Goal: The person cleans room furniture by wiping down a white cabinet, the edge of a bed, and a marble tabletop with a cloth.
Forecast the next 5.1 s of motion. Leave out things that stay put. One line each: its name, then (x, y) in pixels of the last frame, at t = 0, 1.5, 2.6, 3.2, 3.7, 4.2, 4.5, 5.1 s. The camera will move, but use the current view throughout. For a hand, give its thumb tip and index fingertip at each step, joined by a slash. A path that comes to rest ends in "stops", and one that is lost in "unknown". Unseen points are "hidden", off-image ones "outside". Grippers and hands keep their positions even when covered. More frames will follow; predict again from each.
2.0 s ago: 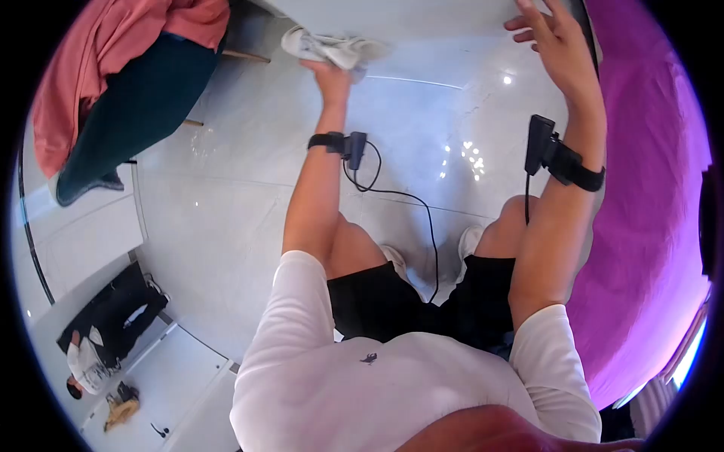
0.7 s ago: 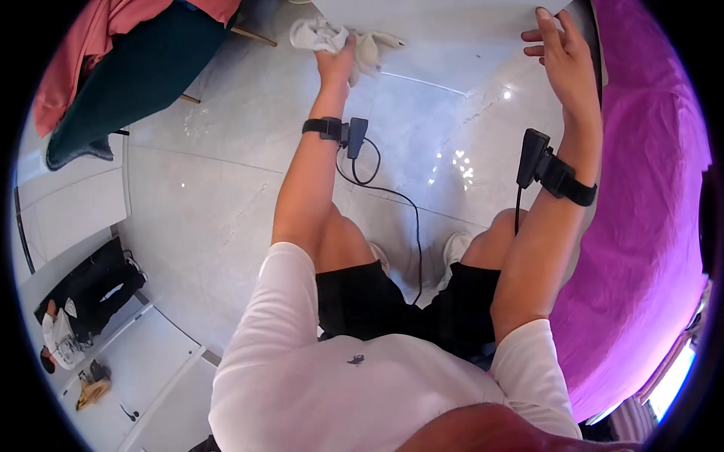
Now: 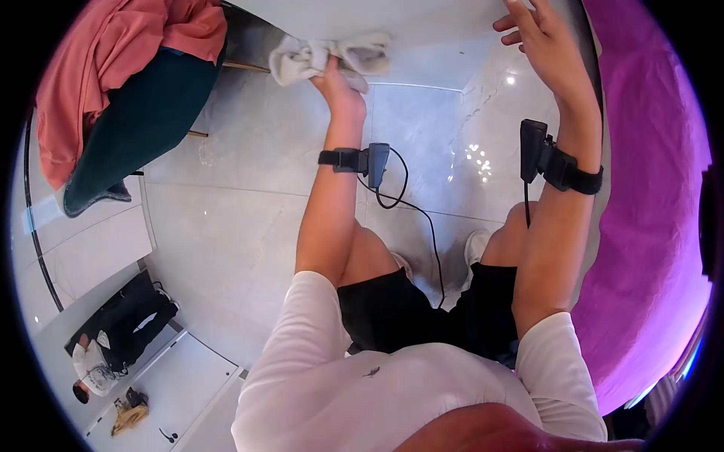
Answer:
off-white cleaning cloth: (328, 58) (344, 59) outside (427, 30) outside outside outside outside
left hand: (330, 52)/(316, 45) (349, 55)/(348, 45) outside (394, 57)/(400, 50) (404, 46)/(419, 44) outside outside outside/(358, 10)
right hand: outside (488, 41)/(511, 46) (398, 37)/(433, 8) (416, 53)/(453, 35) outside unknown

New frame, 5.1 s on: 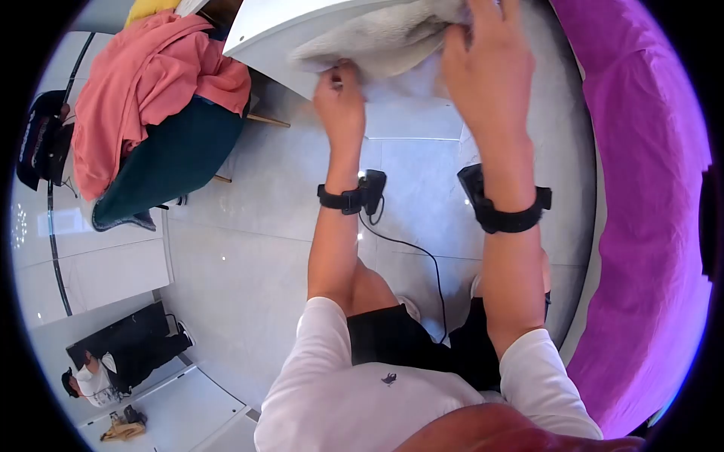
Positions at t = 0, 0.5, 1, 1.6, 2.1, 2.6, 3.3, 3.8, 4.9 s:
off-white cleaning cloth: (387, 36) (404, 51) (379, 80) (325, 73) (336, 81) (328, 95) (369, 100) (383, 113) (443, 120)
left hand: (350, 62)/(355, 78) (337, 66)/(337, 48) (321, 76)/(300, 64) (315, 79)/(297, 53) (303, 67)/(277, 42) (317, 74)/(291, 51) (358, 108)/(365, 101) (370, 113)/(366, 108) (435, 108)/(437, 104)
right hand: (478, 21)/outside (466, 32)/(495, 8) (454, 53)/(461, 76) (372, 91)/(377, 77) (402, 71)/(426, 10) (405, 85)/(406, 33) (375, 127)/(366, 83) (408, 132)/(394, 100) (433, 124)/(448, 113)

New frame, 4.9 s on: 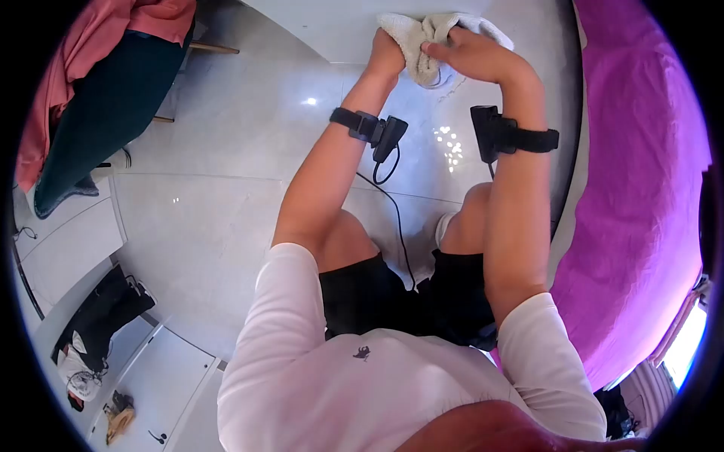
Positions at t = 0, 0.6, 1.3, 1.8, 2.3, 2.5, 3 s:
off-white cleaning cloth: (432, 45) (369, 26) (408, 48) (415, 43) (365, 25) (349, 28) (356, 30)
left hand: (424, 31)/(425, 27) (294, 23)/(284, 20) (377, 20)/(379, 19) (410, 39)/(402, 20) (291, 29)/(269, 23) (303, 25)/(289, 18) outside
right hand: (423, 48)/(439, 39) (407, 42)/(410, 18) (426, 56)/(435, 35) (433, 52)/(437, 41) (406, 23)/(435, 10) (396, 8)/(406, 22) outside

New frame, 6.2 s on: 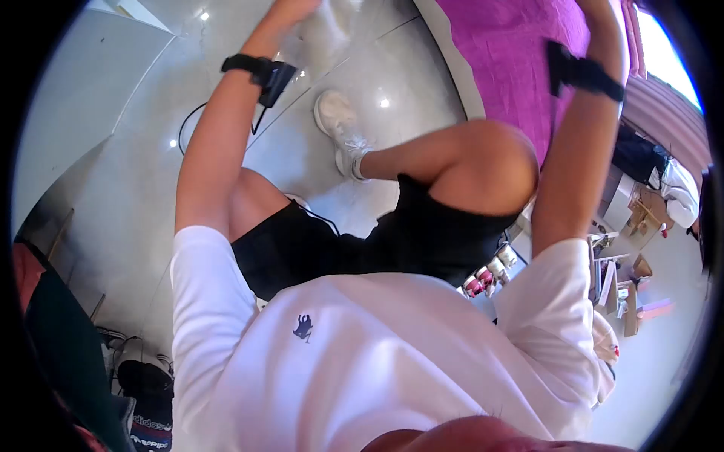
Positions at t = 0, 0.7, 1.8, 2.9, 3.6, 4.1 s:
off-white cleaning cloth: hidden (419, 37) (426, 16) (397, 47) (430, 63) (413, 9)

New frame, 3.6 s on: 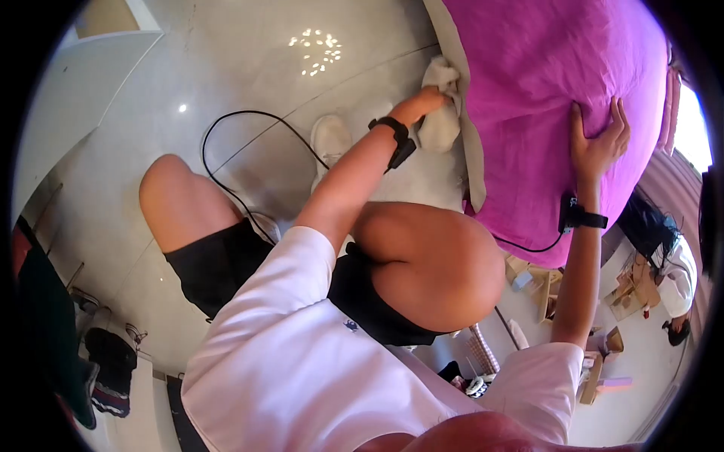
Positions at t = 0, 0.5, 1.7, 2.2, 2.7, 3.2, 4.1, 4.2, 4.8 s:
off-white cleaning cloth: (439, 104) (430, 37) (429, 94) (454, 130) (458, 156) (457, 110) (485, 117) (519, 127) hidden
left hand: (451, 98)/(450, 91) (456, 22)/(462, 34) (464, 129)/(474, 117) (449, 126)/(458, 123) (445, 151)/(445, 146) (466, 116)/(466, 104) unknown

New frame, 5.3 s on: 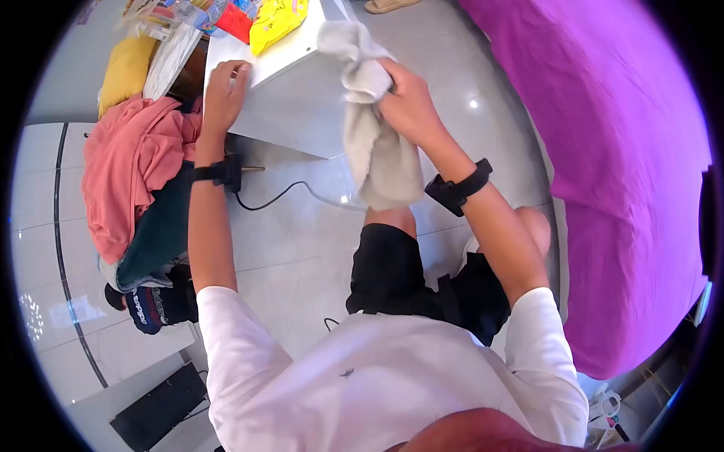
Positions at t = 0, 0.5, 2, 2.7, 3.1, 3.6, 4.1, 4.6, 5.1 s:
off-white cleaning cloth: (373, 119) (366, 110) (387, 103) (382, 111) (382, 120) (380, 125) (405, 143) (216, 47) (85, 166)
left hand: (242, 66)/(242, 62) (234, 61)/(225, 57) (232, 59)/(229, 57) (236, 62)/(244, 57) (219, 67)/(219, 63) (233, 81)/(229, 73) (249, 88)/(226, 85) (240, 92)/(242, 100) (85, 200)/(119, 187)
right hand: (379, 91)/(367, 69) (367, 115)/(366, 74) (385, 115)/(383, 96) (381, 114)/(380, 96) (376, 119)/(376, 96) (383, 117)/(382, 97) (410, 161)/(392, 111) (191, 181)/(182, 93) (69, 144)/(75, 100)

